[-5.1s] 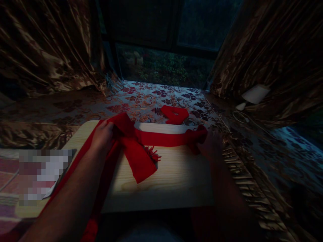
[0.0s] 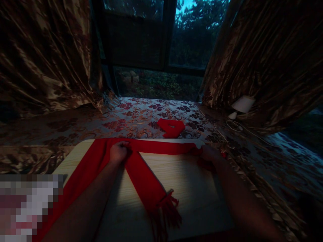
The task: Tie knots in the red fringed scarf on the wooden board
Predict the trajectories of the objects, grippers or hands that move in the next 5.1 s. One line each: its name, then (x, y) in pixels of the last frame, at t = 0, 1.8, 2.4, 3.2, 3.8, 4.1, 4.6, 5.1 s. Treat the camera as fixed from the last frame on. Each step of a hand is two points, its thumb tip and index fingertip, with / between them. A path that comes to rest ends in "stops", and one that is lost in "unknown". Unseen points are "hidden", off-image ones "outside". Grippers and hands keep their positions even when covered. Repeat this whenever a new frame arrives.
red fringed scarf: (154, 148) (146, 175) (147, 173) (146, 174) (142, 175) (142, 175) (147, 175) (151, 174)
left hand: (124, 150)/(129, 144) (135, 180)/(139, 166) (135, 182)/(137, 172) (133, 199)/(138, 185) (112, 212)/(121, 183) (122, 202)/(127, 188) (141, 174)/(144, 173) (151, 169)/(154, 168)
right hand: (200, 154)/(201, 152) (153, 162)/(145, 170) (176, 150)/(177, 145) (151, 192)/(150, 178) (152, 187)/(151, 179) (155, 180)/(152, 180) (161, 177)/(155, 177) (161, 178)/(155, 176)

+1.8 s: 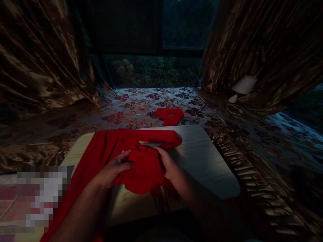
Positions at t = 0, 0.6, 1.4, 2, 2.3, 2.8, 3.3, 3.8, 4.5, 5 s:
red fringed scarf: (146, 160) (149, 159) (147, 160) (143, 161) (144, 161) (148, 160) (152, 160) (150, 159) (153, 156) (154, 157)
left hand: (135, 165)/(139, 153) (137, 167)/(138, 158) (136, 181)/(140, 169) (119, 193)/(124, 169) (126, 184)/(131, 173) (142, 160)/(145, 159) (151, 155)/(153, 154) (138, 148)/(139, 139) (141, 155)/(146, 152) (155, 170)/(156, 157)
right hand: (152, 148)/(146, 156) (175, 137)/(176, 132) (153, 174)/(151, 163) (153, 171)/(152, 164) (156, 165)/(153, 165) (161, 162)/(155, 161) (161, 162)/(155, 161) (162, 163)/(156, 162) (161, 165)/(156, 160) (158, 167)/(156, 161)

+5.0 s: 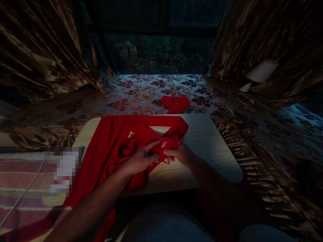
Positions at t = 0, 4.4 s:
red fringed scarf: (159, 143) (165, 147)
left hand: (160, 154)/(161, 143) (147, 146)/(143, 141)

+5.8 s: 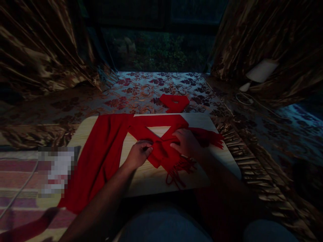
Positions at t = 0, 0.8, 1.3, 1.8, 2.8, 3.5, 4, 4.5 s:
left hand: (153, 148)/(153, 149) (155, 150)/(152, 153) (154, 152)/(151, 150) (148, 145)/(146, 144) (158, 148)/(154, 151) (157, 151)/(146, 154) (158, 152)/(155, 154) (150, 143)/(153, 140)
right hand: (172, 144)/(174, 137) (179, 143)/(183, 141) (177, 142)/(176, 139) (169, 145)/(170, 146) (168, 145)/(168, 146) (184, 150)/(184, 147) (205, 137)/(210, 143) (197, 140)/(198, 140)

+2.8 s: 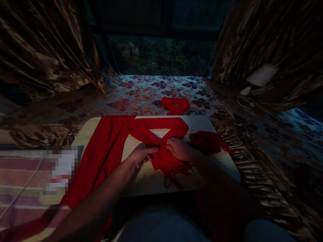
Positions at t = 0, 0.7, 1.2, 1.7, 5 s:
red fringed scarf: (163, 147) (163, 148) (164, 148) (161, 145) (157, 140)
left hand: (159, 149)/(154, 152) (157, 152)/(147, 155) (158, 153)/(155, 155) (150, 144)/(153, 142) (151, 140)/(151, 138)
right hand: (168, 146)/(168, 148) (183, 152)/(184, 149) (205, 140)/(210, 145) (197, 142)/(198, 142) (165, 141)/(163, 140)

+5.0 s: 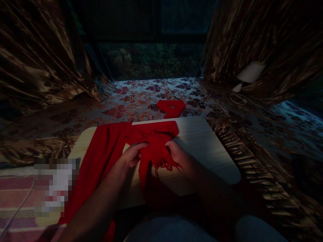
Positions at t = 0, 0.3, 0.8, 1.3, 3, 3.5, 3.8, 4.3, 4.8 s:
right hand: (163, 145)/(161, 145) (162, 137)/(155, 141) (156, 144)/(152, 146) unknown

